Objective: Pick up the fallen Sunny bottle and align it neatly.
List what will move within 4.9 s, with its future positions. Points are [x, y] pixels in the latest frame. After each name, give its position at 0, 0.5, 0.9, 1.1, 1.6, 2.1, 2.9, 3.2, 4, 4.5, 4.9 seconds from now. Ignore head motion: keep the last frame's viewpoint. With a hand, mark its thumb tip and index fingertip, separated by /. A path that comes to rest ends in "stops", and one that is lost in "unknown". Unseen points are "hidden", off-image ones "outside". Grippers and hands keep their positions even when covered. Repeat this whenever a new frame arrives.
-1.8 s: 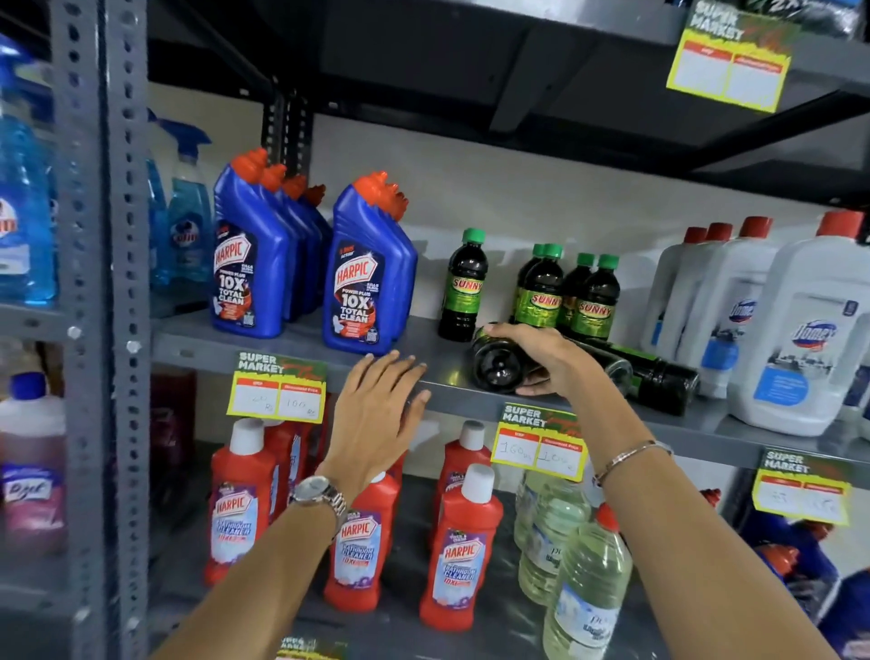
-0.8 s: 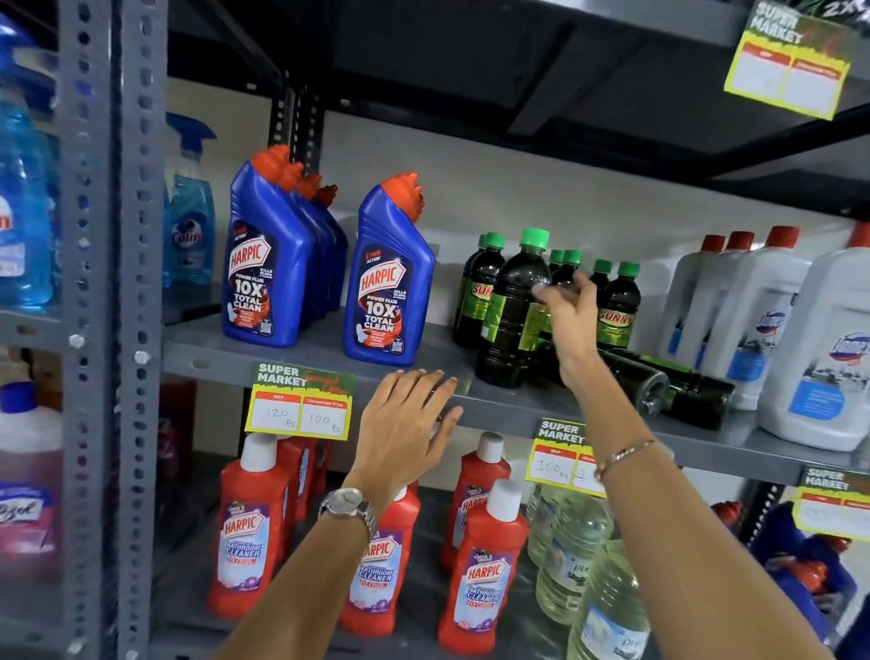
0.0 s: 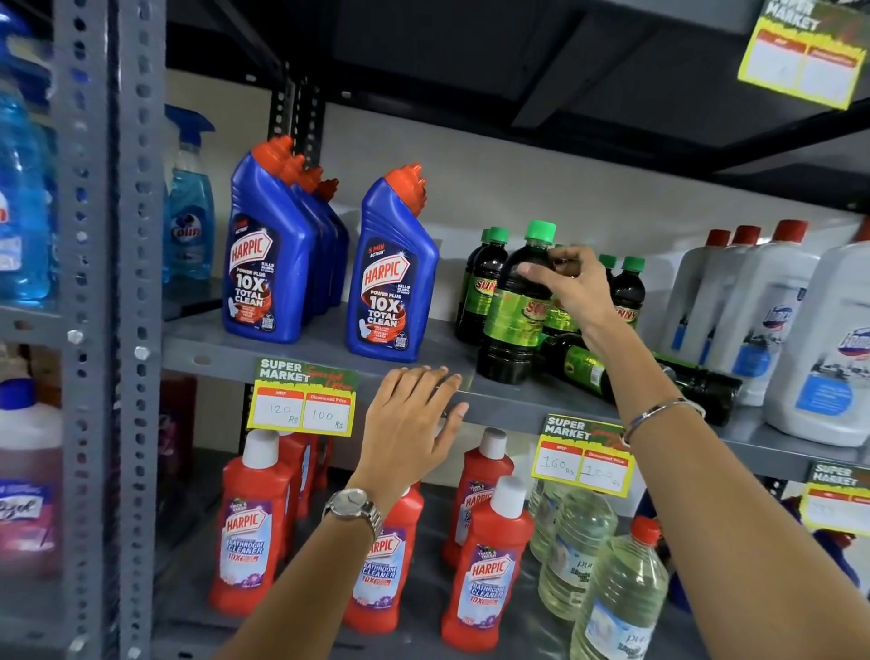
dark Sunny bottle with green cap: [518, 305] [516, 305] [530, 309] [541, 307] [516, 305] stops
dark Sunny bottle with green cap: [582, 366] [582, 366] [582, 366] [582, 366] [571, 370] [587, 322] [591, 325] [594, 324] [598, 325] [604, 325] [611, 325]
left hand: [460, 400]/[449, 379] [460, 400]/[449, 380] [477, 406]/[466, 386] [489, 402]/[475, 381] [573, 416]/[557, 401] stops
right hand: [525, 264]/[548, 255] [535, 269]/[543, 248] [542, 282]/[553, 255] [556, 280]/[565, 253] [570, 358]/[596, 348] [620, 323]/[657, 301] [620, 275]/[639, 258] [615, 286]/[638, 257] [631, 289]/[632, 267] stops

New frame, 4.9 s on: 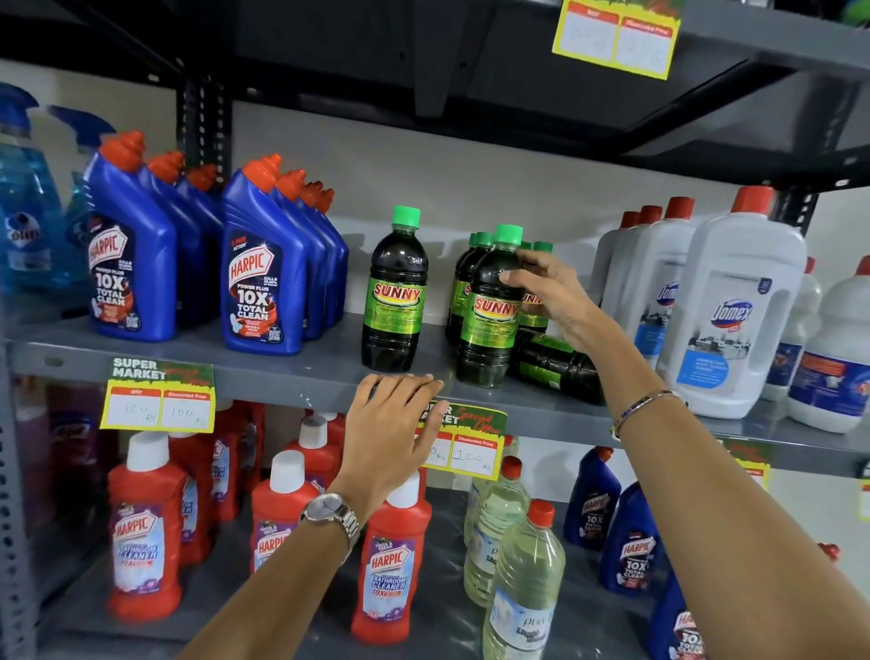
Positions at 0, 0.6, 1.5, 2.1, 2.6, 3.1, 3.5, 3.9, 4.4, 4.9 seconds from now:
dark Sunny bottle with green cap: [559, 367] [586, 371] [609, 327] [596, 325] [591, 324] [595, 325] [583, 322] stops
left hand: [440, 400]/[437, 387] [530, 423]/[517, 398] [533, 424]/[519, 398] [531, 423]/[521, 397] [531, 424]/[520, 398] [511, 366]/[483, 324] [503, 382]/[475, 336] [507, 378]/[474, 331] [506, 378]/[469, 329] [420, 317]/[353, 263]
right hand: [501, 275]/[506, 255] [538, 346]/[566, 344] [601, 285]/[599, 267] [589, 283]/[605, 269] [590, 293]/[595, 278] [560, 373]/[574, 335] [556, 378]/[576, 344] [556, 373]/[580, 342] [557, 377]/[579, 345] [505, 372]/[530, 339]

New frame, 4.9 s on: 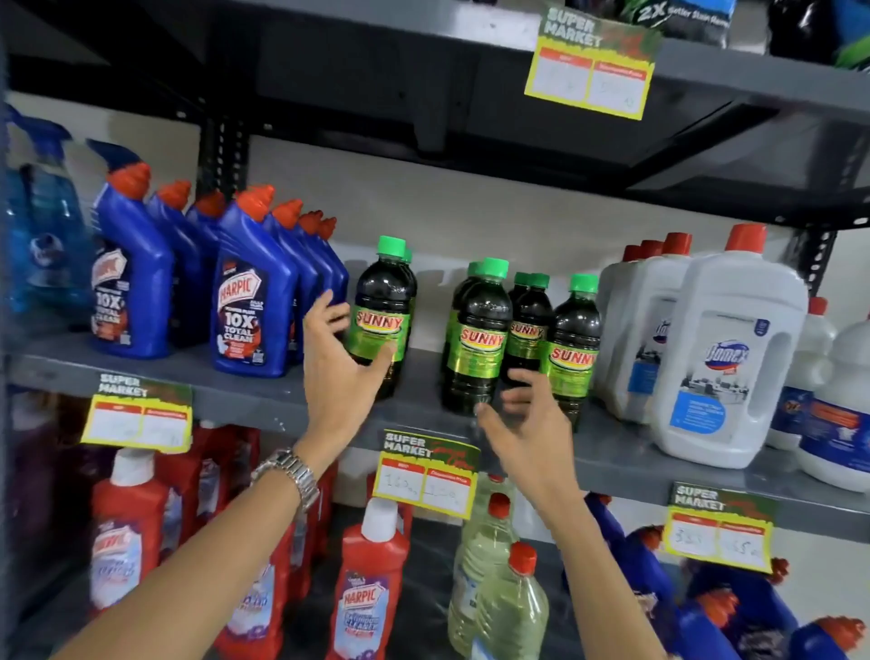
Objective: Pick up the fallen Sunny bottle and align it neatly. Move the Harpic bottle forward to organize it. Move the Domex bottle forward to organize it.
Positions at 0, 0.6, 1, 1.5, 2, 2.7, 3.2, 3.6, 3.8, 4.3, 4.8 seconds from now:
blue Harpic bottle with orange cap: [130, 269] [130, 269] [130, 269] [130, 269] [130, 269] [132, 264] [128, 267] [114, 261] [80, 262] hidden hidden
blue Harpic bottle with orange cap: [254, 290] [254, 290] [254, 290] [254, 290] [254, 290] [267, 297] [284, 301] [278, 299] [275, 295] [275, 295] hidden
left hand: [395, 345]/[331, 290] [380, 382]/[356, 322] [380, 384]/[357, 322] [380, 385]/[356, 324] [382, 388]/[355, 325] [176, 324]/[70, 279] [170, 335]/[76, 284] [157, 309]/[56, 275] [201, 291]/[138, 255] [689, 425]/[663, 364] [722, 438]/[663, 366]
right hand: [476, 406]/[506, 372] [425, 391]/[471, 361] [427, 390]/[464, 371] [430, 393]/[464, 372] [428, 393]/[465, 372] [233, 359]/[292, 327] [249, 358]/[287, 333] [268, 334]/[292, 316] [335, 344]/[340, 325] [842, 439]/outside [815, 448]/outside

